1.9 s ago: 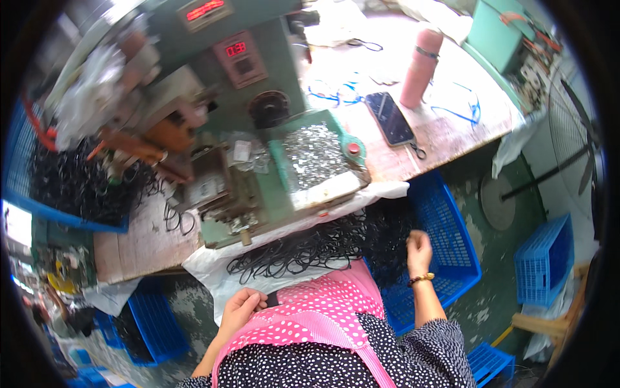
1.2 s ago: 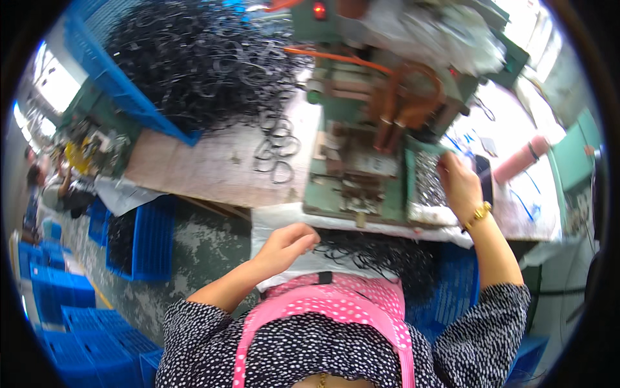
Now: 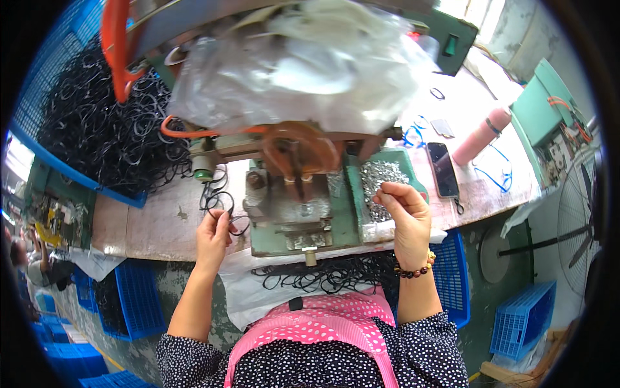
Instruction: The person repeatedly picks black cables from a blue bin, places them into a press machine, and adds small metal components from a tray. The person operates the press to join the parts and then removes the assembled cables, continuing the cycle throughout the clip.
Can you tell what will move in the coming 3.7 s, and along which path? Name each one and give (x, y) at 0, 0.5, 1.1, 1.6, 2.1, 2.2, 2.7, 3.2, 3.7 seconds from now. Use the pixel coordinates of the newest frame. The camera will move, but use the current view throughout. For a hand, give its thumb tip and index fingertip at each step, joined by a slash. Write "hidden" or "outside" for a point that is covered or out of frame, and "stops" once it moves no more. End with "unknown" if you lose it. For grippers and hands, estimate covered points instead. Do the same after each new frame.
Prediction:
black plastic eyeglass frame: (226, 213) (197, 220) (194, 192) (311, 189) (315, 212) (318, 214) (316, 203) stops
black plastic eyeglass frame: hidden hidden hidden (207, 202) (207, 202) (207, 202) (212, 202) (224, 215) (200, 209)
small metal hinge: (379, 191) (336, 196) (305, 201) hidden hidden hidden hidden hidden hidden
left hand: (226, 214)/(228, 218) (190, 227)/(200, 219) (207, 209)/(209, 194) (301, 220)/(299, 205) (314, 227)/(302, 212) (317, 226)/(306, 209) (211, 220)/(215, 205) (228, 211)/(226, 212) (211, 224)/(211, 212)
right hand: (385, 197)/(383, 186) (341, 207)/(339, 196) (306, 208)/(322, 167) (391, 192)/(399, 169) (387, 210)/(390, 203) (384, 207)/(388, 203) (396, 196)/(397, 193) (394, 198)/(393, 193) (378, 196)/(382, 191)

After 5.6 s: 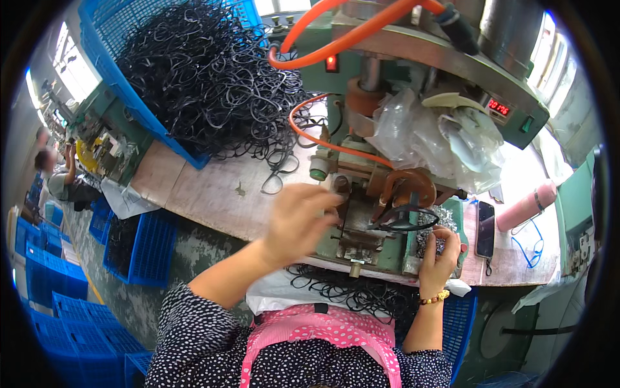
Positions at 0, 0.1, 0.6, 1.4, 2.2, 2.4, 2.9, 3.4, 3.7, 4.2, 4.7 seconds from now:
black plastic eyeglass frame: (279, 175) (279, 175) (286, 199) (338, 210) (310, 190) (374, 214) (387, 219) (407, 218) stops
left hand: (329, 216)/(333, 199) (279, 194)/(281, 181) (288, 192)/(286, 194) (310, 216)/(321, 207) (319, 200)/(327, 194) (363, 226)/(370, 219) (380, 240)/(377, 224) (312, 185)/(319, 175) (281, 176)/(288, 164) (282, 200)/(286, 193) (279, 189)/(273, 194)
right hand: (431, 237)/(433, 236) (434, 238)/(436, 238) (435, 242)/(434, 236) (424, 233)/(423, 227) (377, 224)/(399, 195) (403, 226)/(414, 202) (440, 244)/(444, 233) (436, 237)/(437, 234) (437, 238)/(438, 235) (433, 238)/(433, 231) (435, 239)/(434, 232)

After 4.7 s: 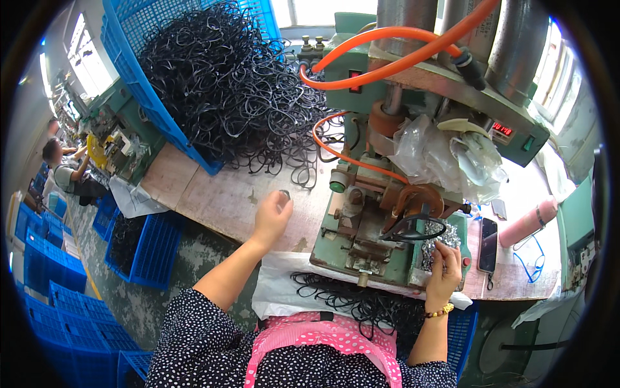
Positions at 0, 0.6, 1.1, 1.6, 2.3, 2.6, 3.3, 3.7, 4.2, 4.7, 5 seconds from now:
black plastic eyeglass frame: (284, 197) (293, 219) (312, 186) (327, 176) (392, 218) (385, 227) (411, 232) stops
small metal hinge: hidden (432, 246) (397, 228) (382, 229) hidden hidden hidden hidden hidden hidden hidden
left hand: (291, 199)/(285, 204) (287, 215)/(288, 219) (303, 193)/(314, 185) (325, 184)/(330, 176) (380, 236)/(385, 224) (379, 242)/(385, 229) (350, 223)/(361, 212) (310, 194)/(295, 172) (289, 214)/(279, 201) (267, 178)/(266, 179) (272, 195)/(272, 188)
right hand: (439, 253)/(439, 246) (435, 251)/(437, 247) (401, 236)/(403, 232) (383, 234)/(401, 209) (438, 245)/(447, 226) (474, 260)/(482, 250) (435, 250)/(437, 251) (439, 252)/(442, 254) (437, 255)/(439, 252) stops

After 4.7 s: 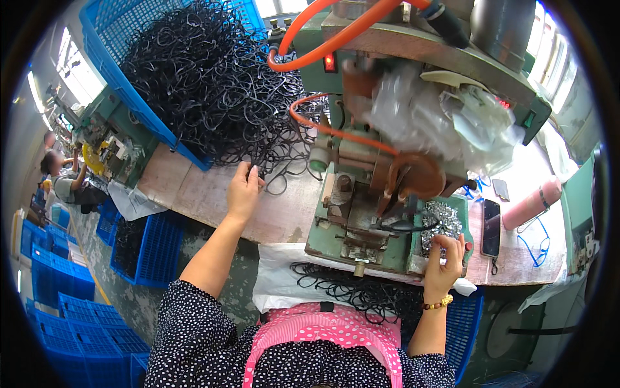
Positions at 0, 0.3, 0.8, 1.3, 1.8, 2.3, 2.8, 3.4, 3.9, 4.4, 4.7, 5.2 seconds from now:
black plastic eyeglass frame: (263, 175) (268, 187) (308, 154) (378, 219) (382, 211) (401, 224) (409, 222) (409, 222) (409, 222) hidden hidden hidden
black plastic eyeglass frame: hidden hidden hidden hidden hidden hidden hidden hidden hidden (288, 212) (279, 246) (279, 246)
left hand: (258, 170)/(258, 170) (263, 187)/(263, 180) (301, 171)/(302, 162) (360, 233)/(365, 220) (371, 233)/(372, 219) (385, 240)/(381, 219) (296, 189)/(285, 178) (251, 177)/(248, 175) (245, 173)/(244, 172) (244, 180)/(242, 176) (257, 183)/(255, 183) (256, 192)/(249, 189)
right hand: (438, 243)/(437, 239) (438, 243)/(440, 239) (381, 222)/(402, 197) (401, 223)/(417, 198) (478, 245)/(491, 235) (428, 243)/(432, 240) (440, 238)/(441, 237) (439, 240)/(438, 236) stops

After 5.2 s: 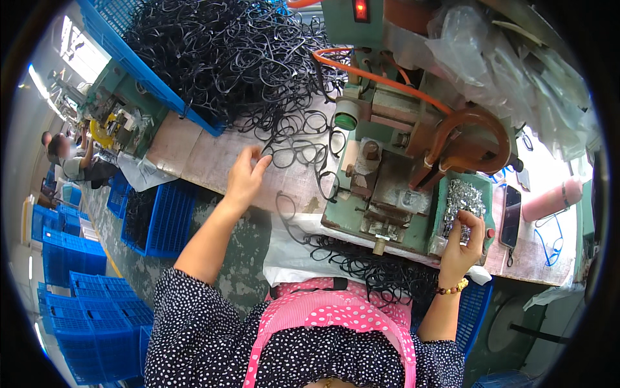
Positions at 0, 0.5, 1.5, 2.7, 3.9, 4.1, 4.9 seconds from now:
black plastic eyeglass frame: (293, 217) (290, 206) (418, 189) (444, 200) (444, 200) (444, 200) hidden
black plastic eyeglass frame: (295, 155) (295, 155) (295, 155) (295, 155) (299, 144) (338, 154) (344, 123)
left hand: (270, 158)/(263, 155) (278, 179)/(284, 186) (394, 205)/(397, 191) (346, 158)/(349, 147) (290, 154)/(295, 141) (323, 166)/(329, 152) (325, 139)/(329, 123)
right hand: (459, 222)/(461, 216) (450, 218)/(454, 211) (440, 204)/(454, 183) (466, 224)/(468, 216) (451, 216)/(456, 209) (436, 210)/(440, 202) (408, 199)/(425, 182)

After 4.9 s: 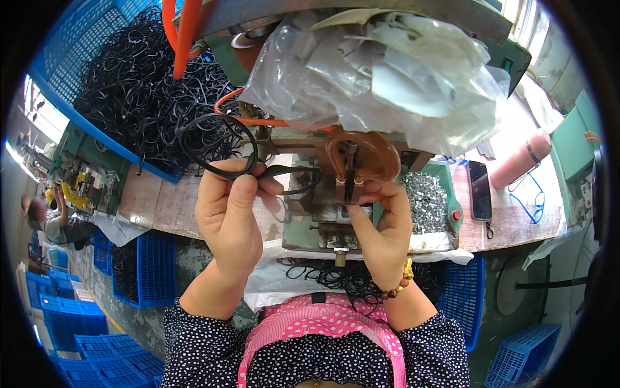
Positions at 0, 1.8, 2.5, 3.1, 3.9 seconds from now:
black plastic eyeglass frame: (254, 162) (373, 222) (368, 208) (368, 208) hidden
black plastic eyeglass frame: hidden (259, 203) (275, 201) (238, 194) (249, 164)
small metal hinge: hidden hidden hidden (406, 213) (347, 205)
left hand: (242, 180)/(246, 164) (359, 233)/(352, 213) (272, 201)/(274, 206) (231, 204)/(235, 190) (235, 180)/(245, 160)
right hand: (352, 209)/(365, 188) (416, 219)/(420, 216) (422, 212)/(424, 211) (411, 220)/(413, 211) (353, 211)/(362, 187)

